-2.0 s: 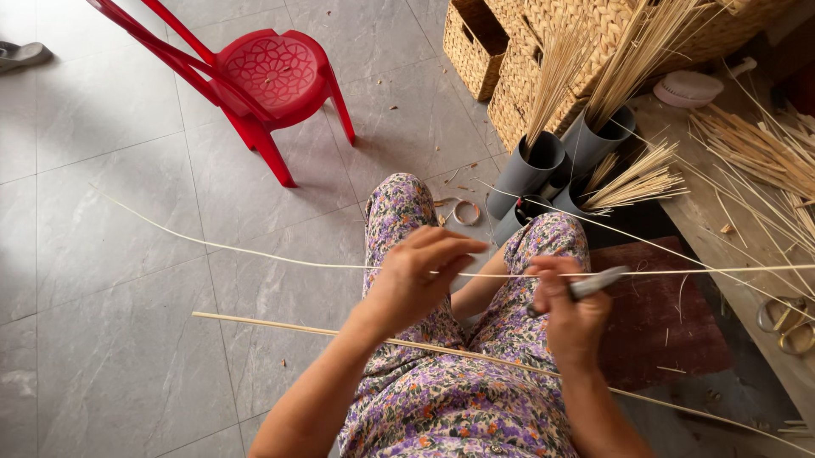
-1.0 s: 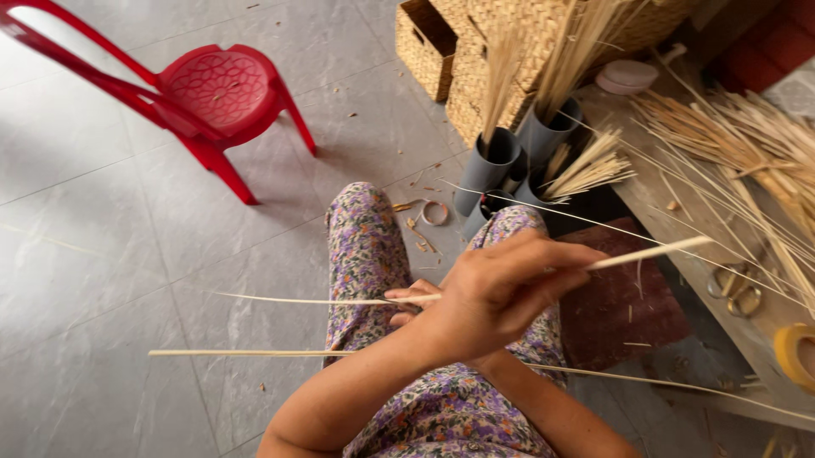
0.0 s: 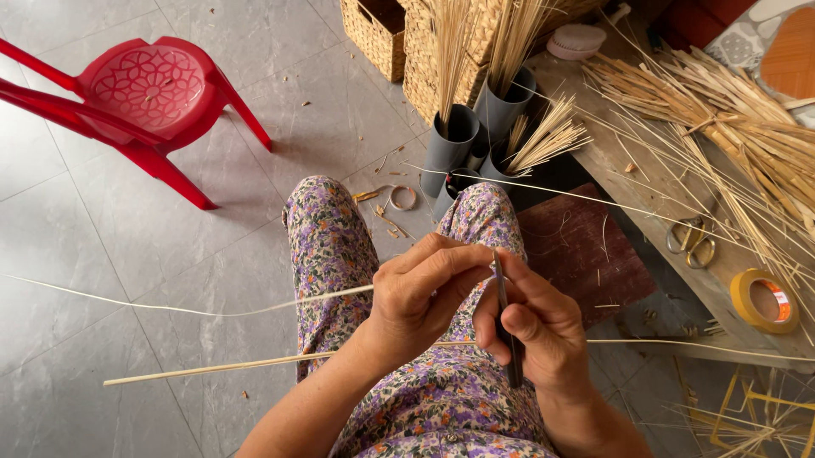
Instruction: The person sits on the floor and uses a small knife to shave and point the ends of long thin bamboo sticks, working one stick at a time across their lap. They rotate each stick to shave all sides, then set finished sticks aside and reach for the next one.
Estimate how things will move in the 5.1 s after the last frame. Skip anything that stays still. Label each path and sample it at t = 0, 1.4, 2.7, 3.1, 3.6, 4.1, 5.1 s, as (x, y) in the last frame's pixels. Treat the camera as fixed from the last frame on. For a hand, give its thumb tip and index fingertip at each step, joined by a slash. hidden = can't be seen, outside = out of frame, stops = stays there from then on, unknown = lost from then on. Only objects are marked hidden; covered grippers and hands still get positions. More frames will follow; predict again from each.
small black-handled knife: (507, 318) (453, 348) (453, 352) (451, 350) (446, 351) (443, 349) (446, 337)
long thin bamboo strip: (236, 314) (209, 312) (213, 311) (214, 310) (214, 308) (215, 307) (217, 330)
left hand: (484, 271)/(485, 252) (436, 289)/(428, 275) (439, 293)/(431, 279) (438, 288)/(430, 277) (436, 290)/(426, 278) (433, 290)/(425, 277) (423, 286)/(420, 275)
right hand: (521, 313)/(510, 250) (470, 331)/(449, 279) (469, 334)/(446, 287) (467, 332)/(448, 282) (465, 333)/(448, 284) (461, 331)/(446, 285) (462, 314)/(439, 272)

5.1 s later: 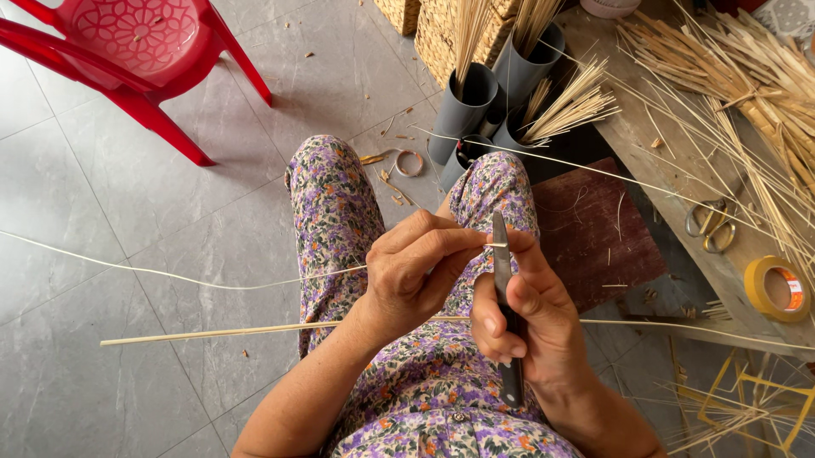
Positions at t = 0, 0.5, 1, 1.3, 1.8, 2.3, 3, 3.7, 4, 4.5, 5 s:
small black-handled knife: (506, 308) (501, 300) (498, 294) (497, 288) (487, 281) (485, 281) (490, 273) (468, 271) (481, 269) (481, 268) (466, 271)
long thin bamboo strip: (236, 288) (240, 271) (243, 259) (256, 267) (270, 276) (286, 286) (315, 267) (336, 262) (362, 243) (383, 238) (403, 234)
left hand: (479, 246)/(480, 233) (473, 239)/(477, 224) (458, 238)/(466, 220) (460, 242)/(468, 220) (457, 236)/(463, 218) (459, 235)/(465, 217) (447, 239)/(456, 221) (444, 233)/(446, 216) (441, 230)/(447, 218) (441, 232)/(446, 218) (436, 233)/(441, 216)
right hand: (528, 282)/(498, 230) (517, 271)/(494, 230) (517, 262)/(497, 223) (516, 253)/(495, 216) (505, 248)/(484, 209) (500, 244)/(477, 209) (502, 238)/(480, 205) (479, 236)/(460, 214) (496, 238)/(478, 207) (494, 237)/(474, 203) (480, 237)/(463, 210)

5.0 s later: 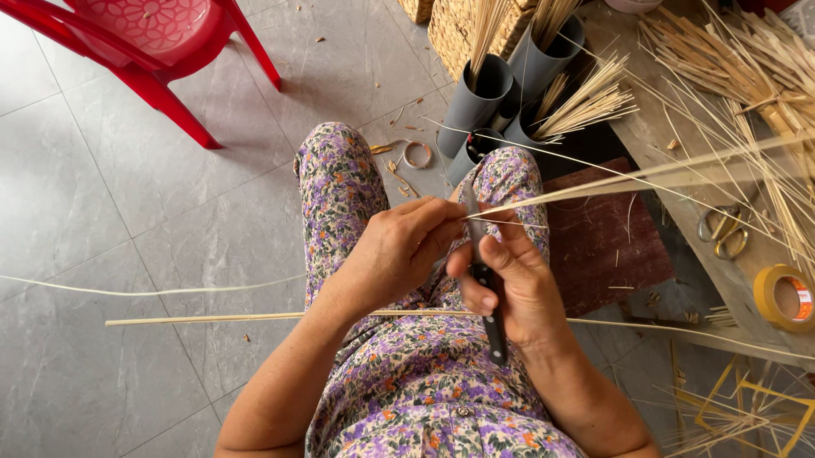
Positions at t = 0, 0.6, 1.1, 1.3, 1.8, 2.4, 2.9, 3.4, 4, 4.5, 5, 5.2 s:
small black-handled knife: (481, 271) (498, 264) (487, 265) (470, 267) (475, 269) (489, 270) (495, 264) (475, 266) (476, 268) (477, 273) (475, 270) (485, 264)
long thin bamboo strip: (420, 232) (439, 221) (452, 219) (460, 215) (465, 215) (466, 220) (473, 215) (480, 213) (485, 211) stops
left hand: (454, 232)/(460, 215) (450, 232)/(455, 215) (443, 230)/(447, 218) (451, 228)/(452, 215) (455, 225)/(457, 212) (441, 233)/(442, 222) (449, 229)/(449, 218) (458, 225)/(459, 211) (457, 223)/(460, 211) (463, 249)/(493, 226) (463, 239)/(471, 244) (385, 190)/(386, 161)
right hand: (497, 238)/(480, 209) (510, 234)/(492, 204) (503, 235)/(484, 198) (484, 234)/(466, 205) (488, 236)/(472, 210) (506, 242)/(488, 209) (512, 237)/(494, 203) (492, 234)/(475, 205) (491, 237)/(477, 204) (486, 241)/(471, 213) (477, 234)/(465, 209) (495, 233)/(482, 210)

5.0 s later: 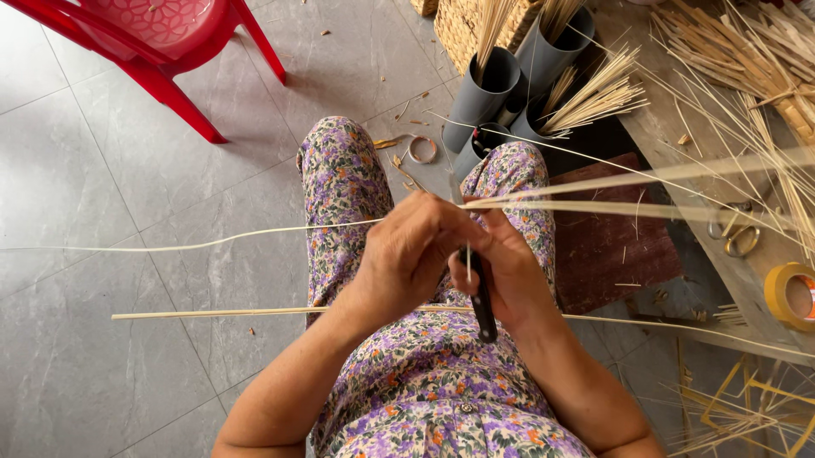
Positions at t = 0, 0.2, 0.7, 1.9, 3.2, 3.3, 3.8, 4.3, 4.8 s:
small black-handled knife: (474, 262) (483, 256) (500, 256) (498, 257) (489, 257) (493, 254) (464, 258) (432, 266) (477, 240)
long thin bamboo strip: (490, 204) (488, 203) (503, 199) (527, 194) (548, 192) (557, 187) (557, 168) (589, 146) (571, 144)
left hand: (459, 230)/(466, 234) (381, 181)/(381, 151) (441, 214)/(449, 205) (474, 213)/(479, 197) (506, 205)/(502, 202) (513, 195)/(508, 197) (519, 201)/(506, 190) (558, 157)/(551, 163) (506, 185)/(485, 180)
right hand: (476, 226)/(463, 200) (494, 224)/(480, 201) (517, 228)/(503, 192) (514, 224)/(497, 200) (496, 222)/(475, 203) (504, 221)/(482, 205) (462, 217)/(455, 215) (426, 226)/(415, 229) (480, 201)/(464, 200)

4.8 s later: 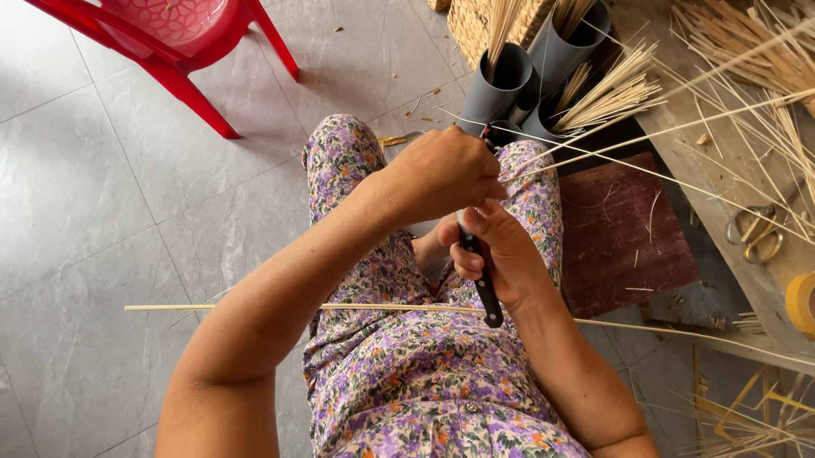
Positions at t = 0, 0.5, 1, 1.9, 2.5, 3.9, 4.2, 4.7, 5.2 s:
small black-handled knife: (471, 246) (439, 260) (459, 249) (455, 244) (434, 258) (458, 257) (457, 256) (451, 256) (413, 280)
long thin bamboo strip: (560, 155) (587, 157) (569, 179) (563, 157) (580, 146) (576, 161) (576, 163) (586, 188) (592, 111)
left hand: (500, 193)/(481, 188) (570, 178)/(551, 178) (475, 208)/(466, 199) (468, 197)/(459, 192) (529, 181)/(517, 175) (428, 229)/(438, 215) (434, 235)/(441, 220) (452, 220)/(463, 210) (532, 149)/(517, 150)
right hand: (473, 208)/(460, 207) (426, 232)/(426, 230) (457, 216)/(449, 209) (453, 209)/(444, 203) (430, 225)/(421, 220) (465, 221)/(453, 219) (463, 222)/(452, 219) (451, 224)/(435, 221) (400, 244)/(393, 243)

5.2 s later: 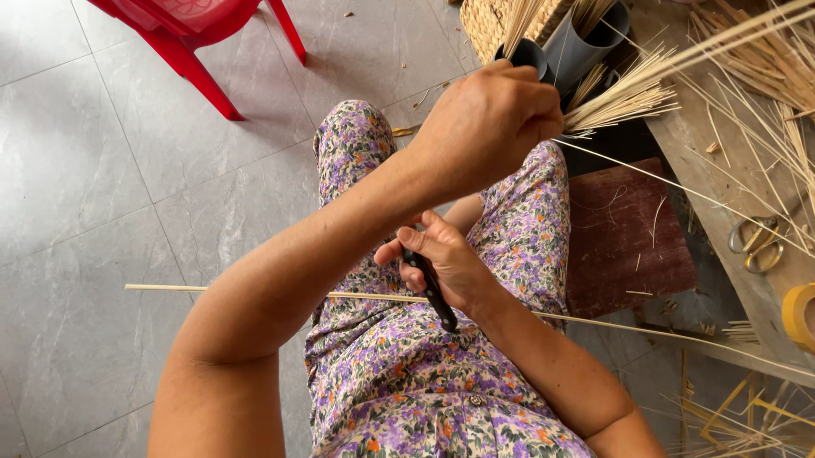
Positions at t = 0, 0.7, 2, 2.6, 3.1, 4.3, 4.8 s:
small black-handled knife: (419, 265) (409, 266) (446, 272) (551, 240) (561, 232) (735, 204) hidden
long thin bamboo strip: (618, 92) (591, 99) (562, 101) (574, 190) (556, 200) hidden (633, 191)
left hand: (553, 130)/(537, 131) (491, 172)/(483, 170) (414, 150)/(422, 135) (339, 270)/(348, 252) (296, 283)/(306, 265) unknown
right hand: (407, 227)/(399, 226) (384, 234)/(381, 228) (431, 243)/(409, 242) (543, 200)/(517, 197) (541, 198)/(521, 223) (652, 138)/(664, 139) unknown

